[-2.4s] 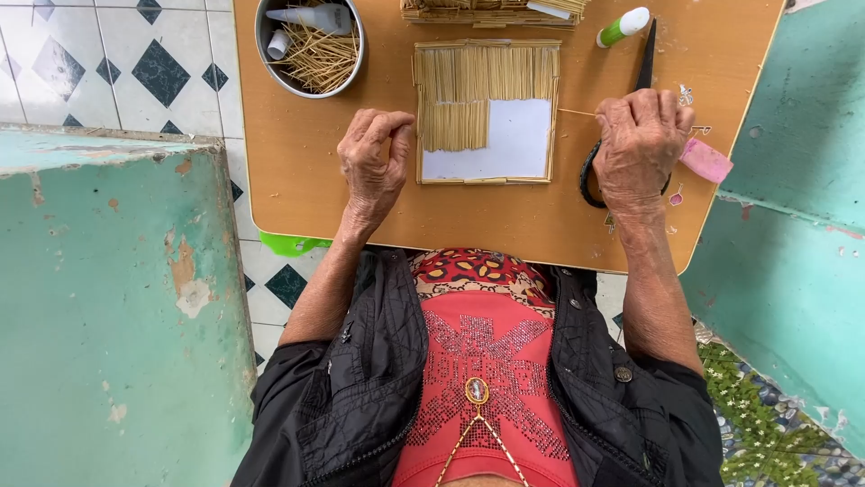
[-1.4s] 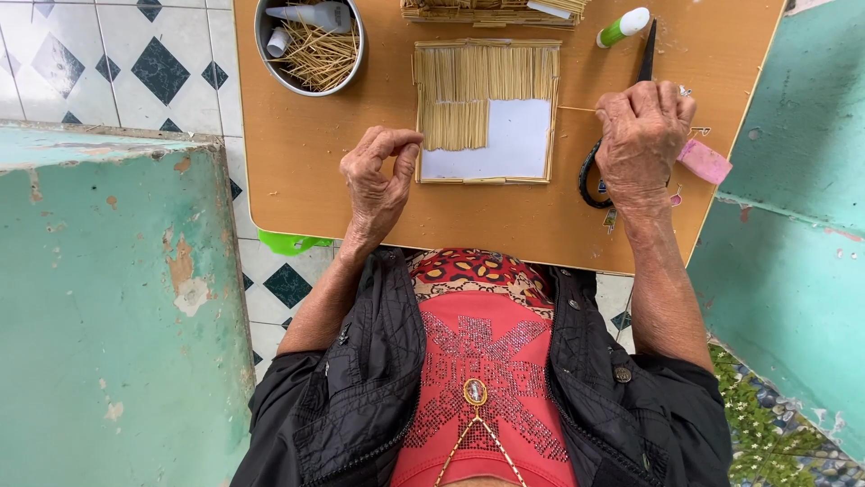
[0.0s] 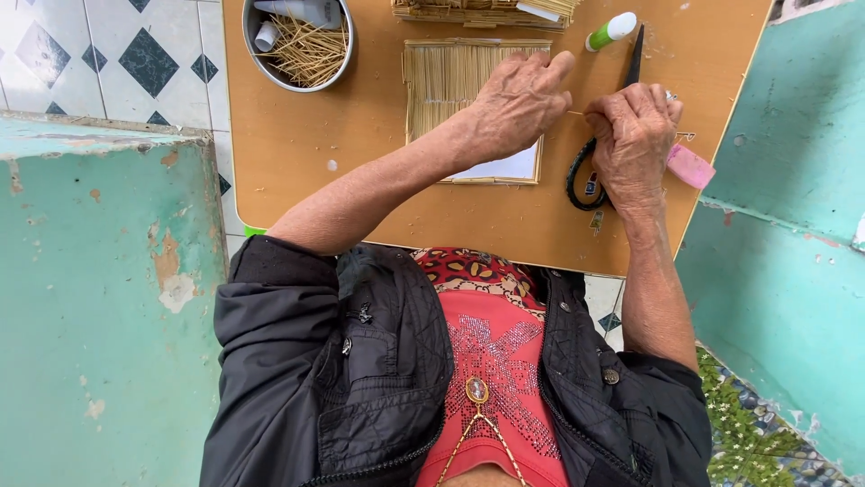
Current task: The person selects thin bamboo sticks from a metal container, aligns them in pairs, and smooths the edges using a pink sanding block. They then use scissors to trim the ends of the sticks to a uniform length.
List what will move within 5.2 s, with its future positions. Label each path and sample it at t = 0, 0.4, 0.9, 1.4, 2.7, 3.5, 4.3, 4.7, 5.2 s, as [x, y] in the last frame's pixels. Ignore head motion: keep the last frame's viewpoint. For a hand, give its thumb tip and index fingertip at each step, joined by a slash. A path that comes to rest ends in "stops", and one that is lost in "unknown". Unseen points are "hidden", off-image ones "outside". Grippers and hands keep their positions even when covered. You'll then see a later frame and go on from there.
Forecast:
single thin bamboo stick: [578, 114] [578, 114] hidden hidden hidden hidden [490, 203] [509, 220] [538, 197]
left hand: [545, 103]/[541, 110] [543, 94]/[547, 100] [546, 92]/[545, 102] [450, 213]/[475, 195] [452, 190]/[448, 199] [453, 198]/[461, 190] [453, 207]/[473, 189] [469, 232]/[485, 210] [503, 158]/[479, 88]
right hand: [581, 101]/[592, 112] [590, 104]/[597, 115] [551, 126]/[557, 133] [545, 136]/[550, 141] [535, 165]/[537, 168] [495, 183]/[495, 190] [497, 218]/[496, 204] [518, 240]/[517, 228] [544, 207]/[541, 196]

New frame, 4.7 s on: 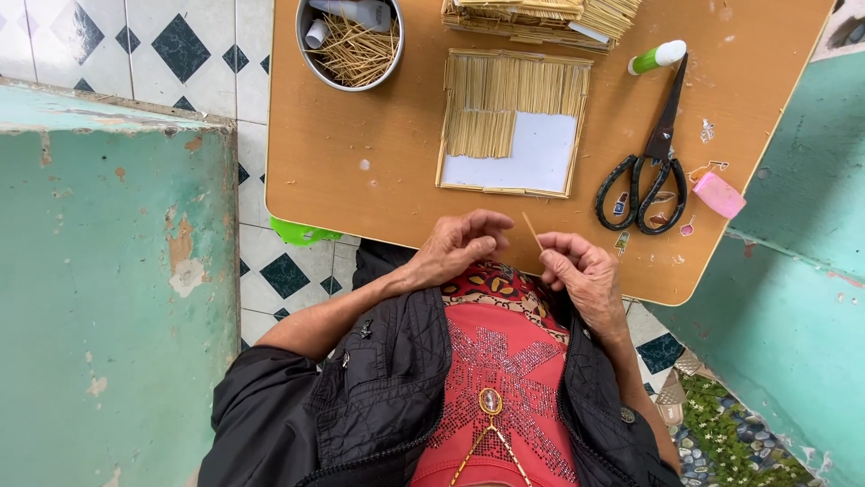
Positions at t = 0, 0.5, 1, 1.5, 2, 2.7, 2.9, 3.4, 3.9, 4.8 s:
single thin bamboo stick: [534, 233] [568, 213] [567, 210] [567, 204] [574, 187] hidden hidden hidden hidden hidden
left hand: [495, 242]/[512, 221] [535, 171]/[518, 100] [538, 175]/[521, 86] [557, 190]/[565, 90] [557, 189]/[571, 92] [478, 165]/[489, 162] [471, 162]/[482, 161] [468, 165]/[479, 165] [474, 170]/[485, 170] [473, 172]/[483, 174]
right hand: [542, 253]/[542, 241] [573, 222]/[570, 211] [571, 217]/[568, 205] [572, 213]/[571, 202] [580, 206]/[579, 195] [591, 150]/[570, 137] [584, 155]/[567, 139] [594, 148]/[577, 134] [570, 157]/[584, 165] [605, 150]/[578, 151]

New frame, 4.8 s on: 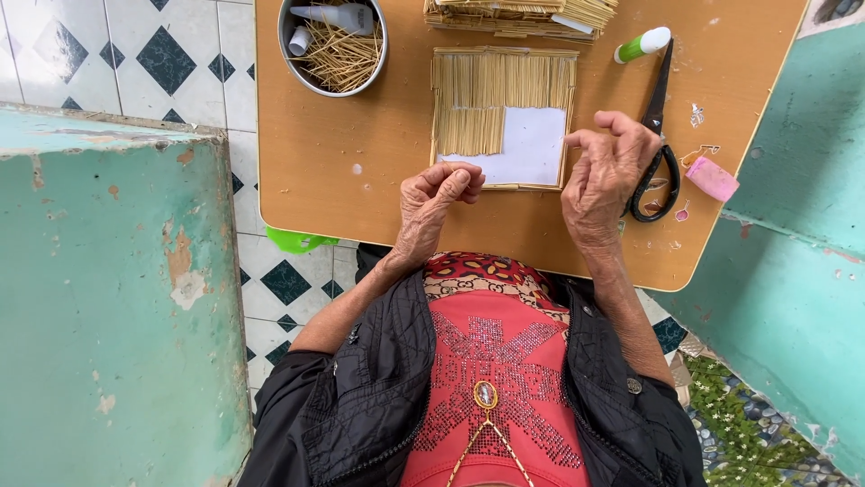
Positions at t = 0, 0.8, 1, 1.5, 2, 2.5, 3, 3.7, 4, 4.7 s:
left hand: [467, 171]/[477, 172] [468, 173]/[480, 174] [468, 173]/[480, 175] [475, 173]/[485, 175] [481, 153]/[495, 150] [501, 137]/[511, 138] [494, 138]/[504, 136] [481, 131]/[490, 130] stops
right hand: [597, 142]/[571, 145] [553, 154]/[548, 156] [540, 157]/[547, 159] [554, 149]/[558, 166] [618, 140]/[610, 144] [541, 157]/[553, 167] [607, 149]/[605, 157] [514, 127]/[528, 128] [526, 123]/[535, 129] [531, 138]/[540, 134]

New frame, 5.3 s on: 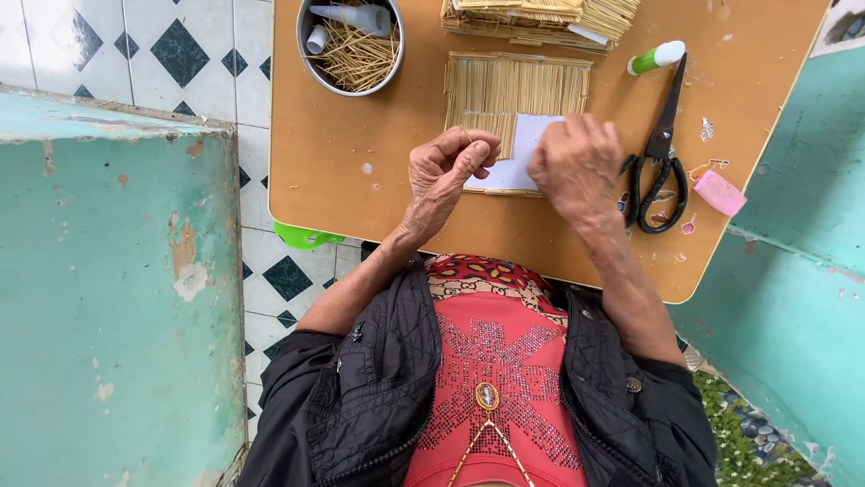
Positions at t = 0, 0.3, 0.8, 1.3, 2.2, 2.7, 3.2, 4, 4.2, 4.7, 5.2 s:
small bunch of bamboo sticks: hidden hidden hidden hidden hidden hidden hidden [324, 29] [321, 35] [326, 38] [341, 47]
left hand: [489, 143]/[496, 139] [497, 145]/[505, 141] [511, 152]/[516, 149] [486, 155]/[494, 152] [348, 57]/[339, 31] [322, 38]/[331, 25] [303, 35]/[316, 18] [296, 26]/[293, 33] [297, 34]/[301, 46] [311, 49]/[316, 56] [332, 65]/[336, 75]
right hand: [551, 148]/[556, 149] [638, 147]/[623, 109] [536, 145]/[524, 138] [475, 144]/[478, 142] [527, 166]/[532, 170] [521, 172]/[526, 174] [512, 175]/[519, 177] [460, 129]/[464, 134] [404, 100]/[402, 100] [338, 69]/[332, 52] [343, 45]/[337, 38]

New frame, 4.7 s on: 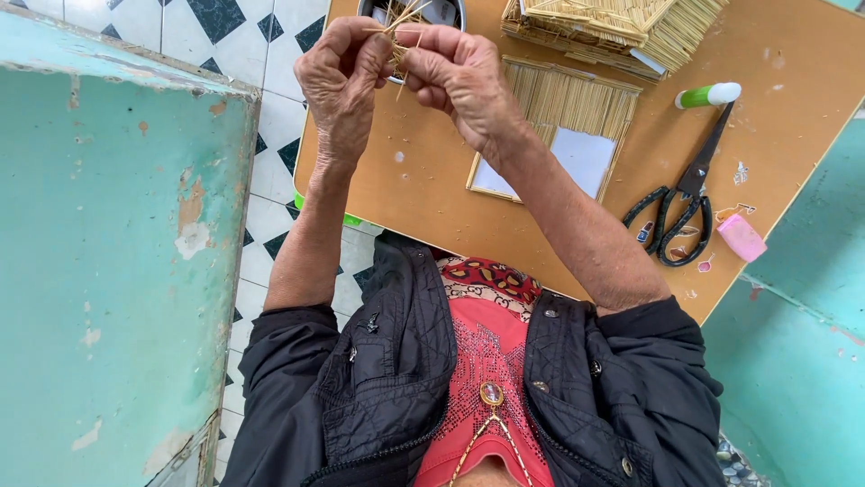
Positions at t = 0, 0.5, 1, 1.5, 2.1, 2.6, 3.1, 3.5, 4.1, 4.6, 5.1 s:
small bunch of bamboo sticks: [399, 23] [410, 35] [409, 29] [408, 44] [509, 41] [601, 147] [765, 144] [816, 113] [814, 121] [710, 177] [668, 197]
left hand: [384, 32]/[387, 39] [398, 51]/[401, 62] [404, 38]/[408, 52] [401, 14]/[425, 44] [499, 70]/[499, 80] [574, 159]/[577, 163] [636, 172]/[649, 164] [613, 166]/[626, 165] [609, 161]/[622, 163] [640, 183]/[661, 160] [642, 203]/[637, 215]
right hand: [403, 56]/[398, 38] [412, 33]/[406, 25] [415, 5]/[422, 25] [409, 26]/[403, 33] [482, 51]/[491, 54] [575, 153]/[573, 140] [770, 129]/[764, 134] [807, 99]/[808, 101] [800, 111]/[801, 108] [691, 169]/[691, 169] [666, 193]/[668, 190]

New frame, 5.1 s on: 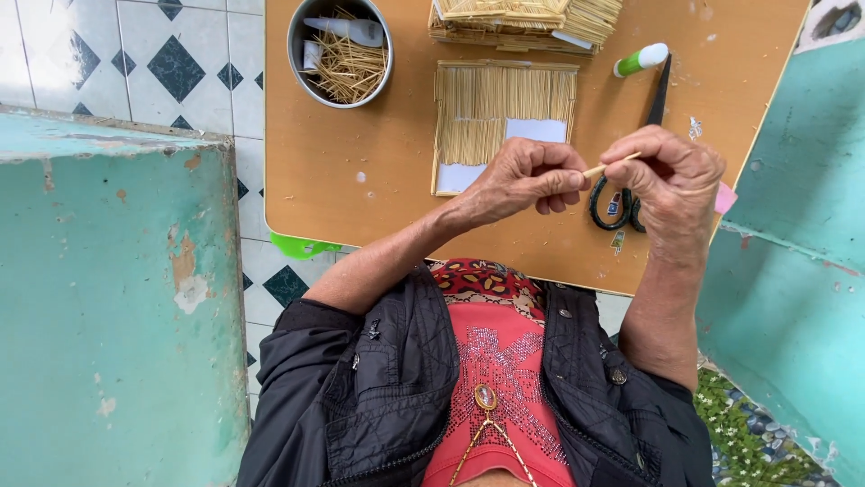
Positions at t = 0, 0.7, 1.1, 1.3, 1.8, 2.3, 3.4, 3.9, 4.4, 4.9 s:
small bunch of bamboo sticks: [608, 166] [736, 94] [723, 102] [725, 108] [608, 167] [610, 174] [634, 167] [719, 92] [713, 93] [665, 162]
left hand: [583, 176]/[584, 189] [572, 161]/[587, 158] [572, 163]/[582, 166] [571, 164]/[589, 151] [585, 174]/[589, 169] [588, 183]/[592, 179] [599, 175]/[618, 159] [585, 192]/[602, 183] [578, 188]/[591, 183] [600, 163]/[617, 120]
right hand: [605, 162]/[609, 159] [739, 76]/[745, 85] [721, 93]/[724, 92] [731, 94]/[728, 104] [588, 170]/[597, 161] [591, 180]/[598, 171] [622, 163]/[629, 161] [708, 77]/[715, 81] [708, 83]/[708, 80] [651, 147]/[650, 157]

